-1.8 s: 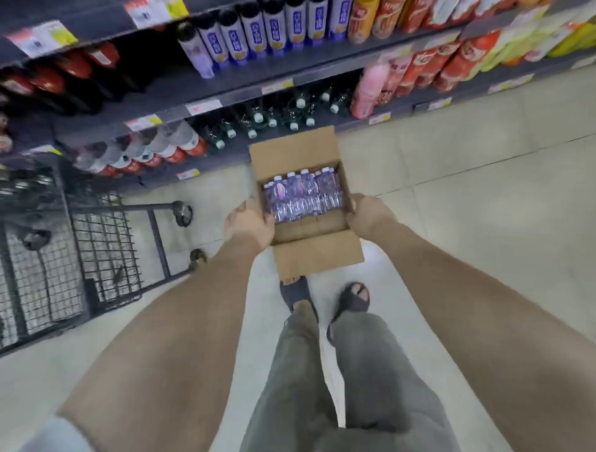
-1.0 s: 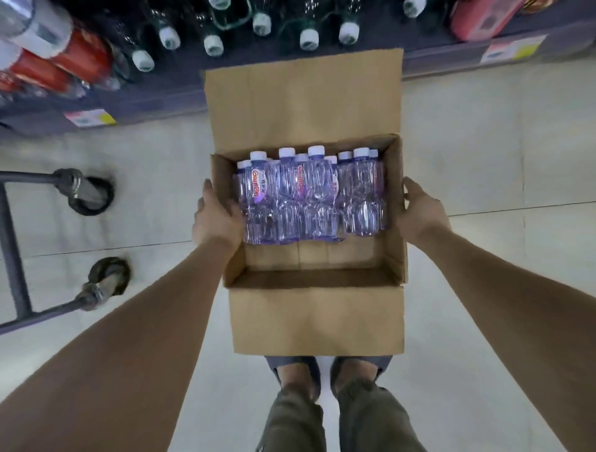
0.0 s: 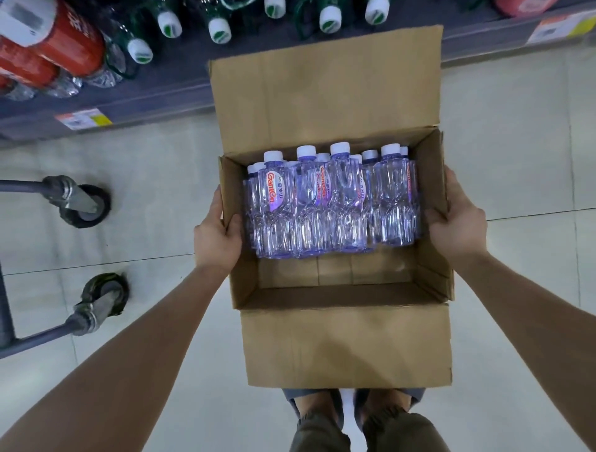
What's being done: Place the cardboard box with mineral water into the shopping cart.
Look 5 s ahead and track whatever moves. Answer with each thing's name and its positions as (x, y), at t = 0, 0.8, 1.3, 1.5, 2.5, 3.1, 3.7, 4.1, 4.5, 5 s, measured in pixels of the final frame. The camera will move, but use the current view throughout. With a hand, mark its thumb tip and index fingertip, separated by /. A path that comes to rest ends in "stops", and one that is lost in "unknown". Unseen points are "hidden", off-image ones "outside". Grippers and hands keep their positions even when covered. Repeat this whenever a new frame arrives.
open cardboard box: (333, 222) (338, 253) (306, 381) hidden hidden hidden hidden hidden hidden outside
left hand: (231, 213)/(219, 182) (206, 242)/(194, 201) outside unknown
right hand: (435, 213)/(447, 166) (469, 233)/(475, 175) unknown

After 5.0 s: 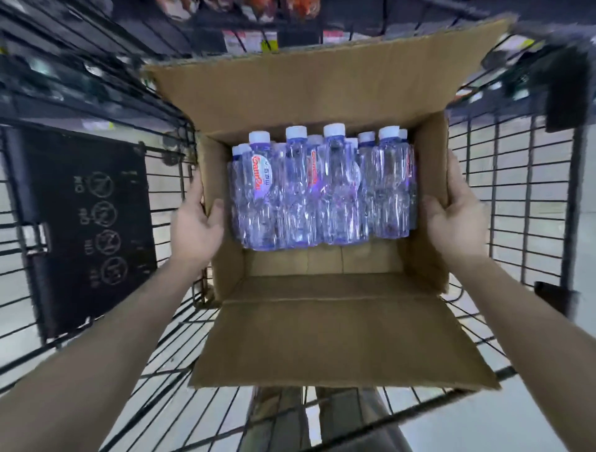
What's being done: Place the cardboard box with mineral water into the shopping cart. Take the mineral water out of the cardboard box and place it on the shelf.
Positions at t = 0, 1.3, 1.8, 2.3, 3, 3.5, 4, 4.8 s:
open cardboard box: (324, 210) (327, 222) (327, 222) (327, 222) (327, 222) (327, 222) hidden hidden
small Ganten water bottle: (299, 188) (300, 187) (274, 208) hidden hidden hidden hidden hidden
small Ganten water bottle: (339, 185) (348, 183) (396, 168) hidden hidden hidden hidden hidden
left hand: (217, 201)/(197, 168) (337, 182)/(293, 152) (325, 200)/(279, 132) unknown
right hand: (432, 199)/(451, 150) (325, 163)/(353, 150) (348, 162)/(387, 129) unknown

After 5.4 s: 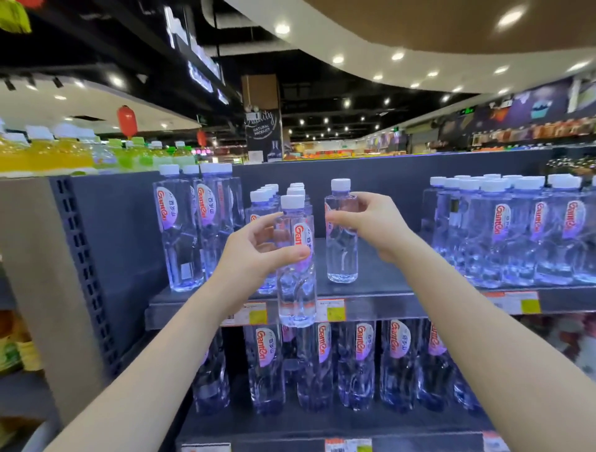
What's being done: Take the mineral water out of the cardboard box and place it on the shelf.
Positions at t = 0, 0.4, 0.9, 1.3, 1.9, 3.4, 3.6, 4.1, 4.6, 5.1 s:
small Ganten water bottle: (295, 262) (302, 269) (298, 264) (295, 268) (309, 254) (327, 228) stops
small Ganten water bottle: (342, 231) (337, 236) (325, 224) (325, 220) (322, 196) hidden hidden hidden hidden hidden
left hand: (308, 251)/(288, 213) (311, 262)/(298, 225) (306, 256)/(296, 225) (304, 261)/(293, 228) (320, 245)/(306, 214) (303, 258)/(299, 232) (299, 259)/(296, 235) (299, 259)/(295, 232) (301, 261)/(297, 225) (334, 291)/(329, 256)
right hand: (328, 218)/(332, 208) (324, 236)/(333, 213) (317, 226)/(321, 209) (316, 223)/(320, 206) (330, 234)/(323, 220) (319, 235)/(323, 214) (318, 233)/(323, 212) (320, 231)/(324, 211) (329, 238)/(342, 224) (378, 264)/(370, 247)

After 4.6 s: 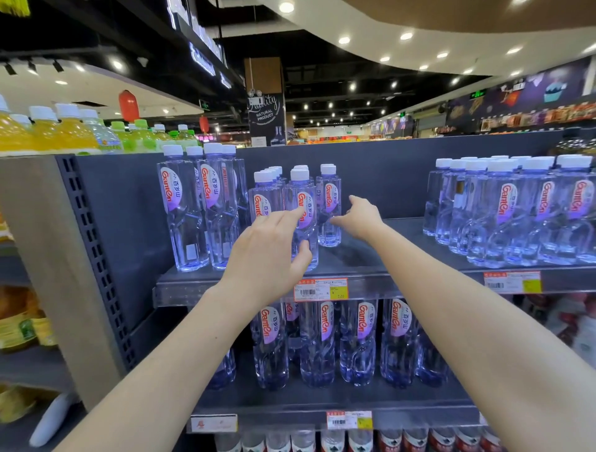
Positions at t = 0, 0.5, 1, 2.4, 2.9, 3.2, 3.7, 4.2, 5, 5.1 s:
left hand: (304, 239)/(301, 204) (337, 268)/(332, 234) (350, 331)/(335, 299) outside outside outside outside outside outside outside
right hand: (332, 219)/(346, 206) (380, 243)/(373, 227) (427, 314)/(413, 300) outside outside outside outside outside outside outside

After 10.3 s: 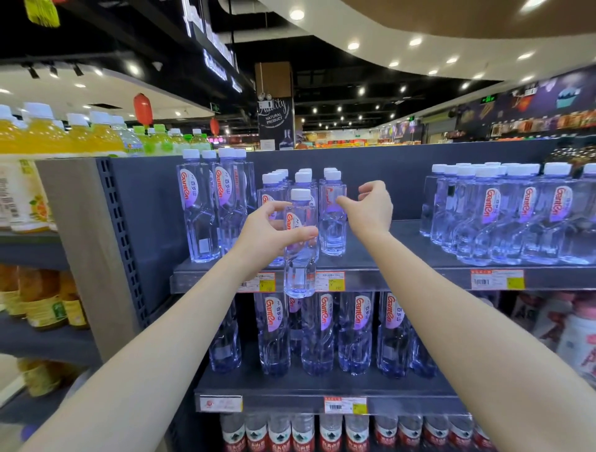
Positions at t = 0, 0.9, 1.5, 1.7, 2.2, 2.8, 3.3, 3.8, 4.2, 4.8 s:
small Ganten water bottle: (300, 244) (333, 215) (333, 218) (335, 218) (335, 212) (335, 212) hidden hidden hidden hidden
left hand: (316, 228)/(293, 205) (300, 228)/(291, 200) (296, 243)/(290, 220) (292, 251)/(287, 228) (351, 292)/(345, 258) outside outside outside outside outside
right hand: (340, 196)/(359, 190) (323, 232)/(334, 214) (327, 231)/(334, 218) (328, 230)/(339, 220) (414, 281)/(411, 251) outside unknown

